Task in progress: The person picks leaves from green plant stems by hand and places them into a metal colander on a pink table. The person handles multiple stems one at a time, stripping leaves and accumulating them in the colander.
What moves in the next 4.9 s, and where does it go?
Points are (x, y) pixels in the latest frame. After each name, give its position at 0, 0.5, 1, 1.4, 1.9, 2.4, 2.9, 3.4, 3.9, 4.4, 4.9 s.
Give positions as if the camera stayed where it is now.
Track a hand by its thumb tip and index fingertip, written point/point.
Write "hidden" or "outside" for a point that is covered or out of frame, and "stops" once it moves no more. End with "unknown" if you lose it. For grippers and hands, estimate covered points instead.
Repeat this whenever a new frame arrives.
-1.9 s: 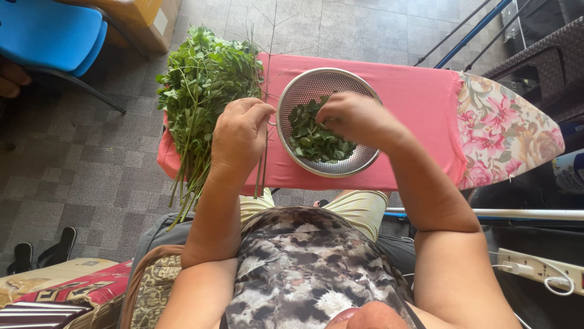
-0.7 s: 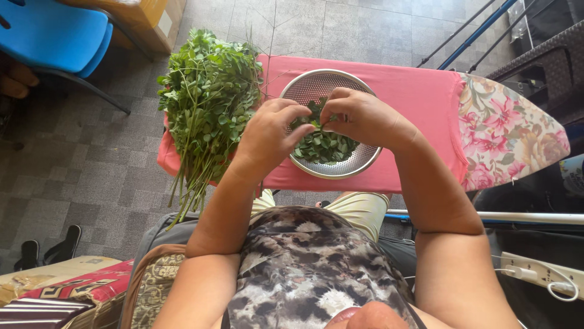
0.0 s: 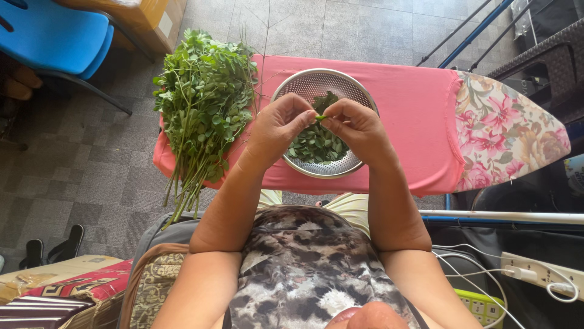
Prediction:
small green leaf sprig: (320, 118) (341, 121) (340, 125) (342, 126) (344, 128) (346, 130) (332, 133) (338, 134) (342, 131) hidden hidden
left hand: (315, 116)/(313, 113) (318, 122)/(316, 117) (327, 119)/(323, 115) (262, 105)/(253, 111) (312, 120)/(304, 112) (328, 126)/(322, 106) (324, 130)/(321, 127) (335, 135)/(335, 129) (333, 136)/(332, 118) (263, 103)/(261, 103) (269, 119)/(262, 106)
right hand: (323, 121)/(324, 120) (346, 125)/(348, 122) (346, 127)/(349, 123) (356, 142)/(359, 132) (361, 135)/(367, 133) (354, 136)/(357, 132) (341, 134)/(344, 133) (345, 134)/(349, 134) (351, 133)/(354, 131) (343, 135)/(340, 111) (352, 118)/(340, 118)

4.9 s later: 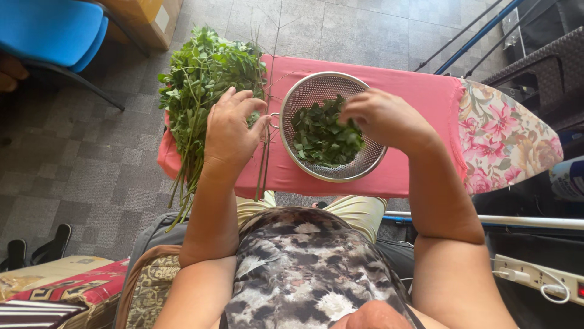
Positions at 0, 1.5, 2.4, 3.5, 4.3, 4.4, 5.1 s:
left hand: (269, 119)/(262, 106) (329, 118)/(324, 114) (337, 123)/(334, 118) (310, 120)/(306, 109) (313, 115)/(309, 112) (314, 116)/(311, 112) (317, 116)/(314, 113)
right hand: (352, 120)/(340, 120) (343, 106)/(345, 106) (359, 110)/(360, 109) (341, 109)/(336, 98) (348, 107)/(344, 96) (338, 114)/(335, 99) (336, 112)/(336, 110)

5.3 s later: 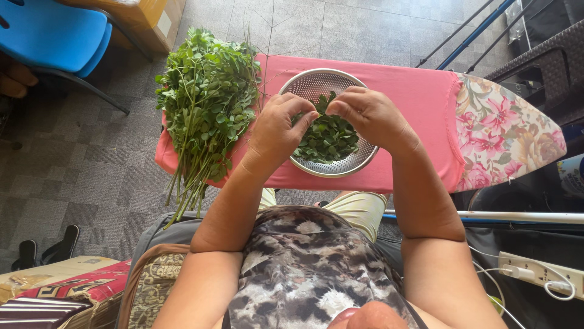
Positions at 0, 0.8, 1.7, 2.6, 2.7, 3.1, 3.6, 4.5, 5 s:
long leafy green stem: hidden hidden hidden (219, 68) (229, 66) (297, 58) (292, 69) (305, 74) (277, 79)
left hand: (316, 116)/(313, 112) (284, 117)/(292, 107) (186, 147)/(180, 143) (201, 107)/(200, 97) (215, 109)/(212, 97) (288, 113)/(287, 103) (292, 119)/(288, 111) (297, 125)/(295, 119) (276, 117)/(272, 112)
right hand: (331, 108)/(330, 111) (313, 99)/(313, 95) (251, 187)/(235, 177) (256, 184)/(241, 173) (268, 172)/(252, 161) (303, 125)/(295, 109) (311, 114)/(309, 109) (324, 114)/(327, 109) (375, 90)/(379, 88)

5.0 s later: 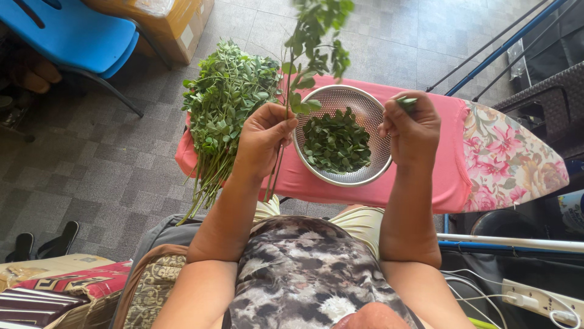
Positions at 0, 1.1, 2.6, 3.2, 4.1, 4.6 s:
long leafy green stem: (296, 87) (329, 92) (299, 96) (332, 104) (314, 114) (293, 106)
left hand: (292, 123)/(289, 118) (314, 131)/(314, 124) (291, 125)/(287, 124) (298, 143)/(297, 132) (307, 128)/(303, 127) (283, 111)/(280, 112)
right hand: (388, 103)/(392, 101) (327, 140)/(330, 121) (371, 121)/(374, 101) (326, 124)/(329, 116) (347, 136)/(350, 131) (383, 119)/(383, 105)

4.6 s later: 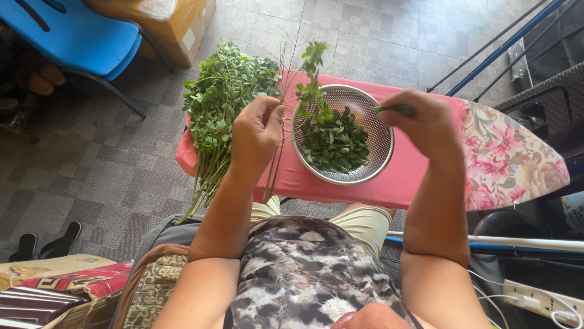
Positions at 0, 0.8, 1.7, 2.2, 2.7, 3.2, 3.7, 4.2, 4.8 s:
long leafy green stem: (294, 103) (306, 113) (289, 115) (290, 122) (287, 125) (271, 125) (295, 122) (283, 127) (274, 122)
left hand: (283, 109)/(281, 110) (300, 119)/(302, 120) (279, 115)/(280, 117) (281, 127)/(282, 129) (281, 130)/(282, 132) (261, 124)/(263, 126) (287, 127)/(289, 125) (274, 128)/(276, 128) (261, 127)/(264, 127)
right hand: (383, 117)/(384, 102) (320, 122)/(324, 117) (374, 115)/(376, 110) (327, 114)/(321, 100) (332, 124)/(330, 116) (381, 97)/(381, 90) (333, 110)/(327, 101) (344, 118)/(346, 115) (340, 111)/(338, 94)

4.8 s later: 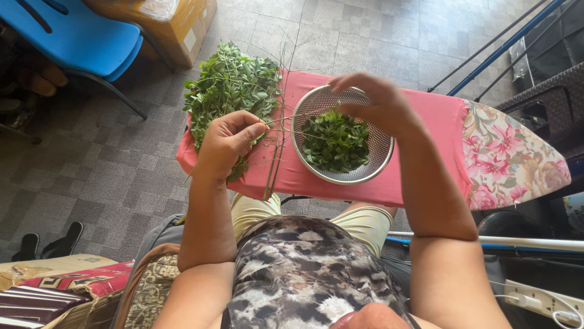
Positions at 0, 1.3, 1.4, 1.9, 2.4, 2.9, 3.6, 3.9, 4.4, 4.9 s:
long leafy green stem: (272, 122) (264, 82) (273, 98) stops
left hand: (260, 128)/(263, 128) (263, 67)/(267, 62) (269, 72)/(273, 65) (279, 88)/(279, 71) (328, 129)/(330, 115) (333, 132)/(334, 126) (328, 126)/(329, 121) (323, 122)/(330, 119) (330, 128)/(336, 129) (338, 133)/(338, 130)
right hand: (339, 112)/(337, 95) (345, 112)/(341, 109) (342, 113)/(336, 109) (347, 138)/(344, 129) (347, 132)/(347, 127) (340, 130)/(341, 128) (337, 132)/(341, 127) (341, 136)/(343, 130) (342, 135)/(348, 135) (344, 133)/(351, 128)

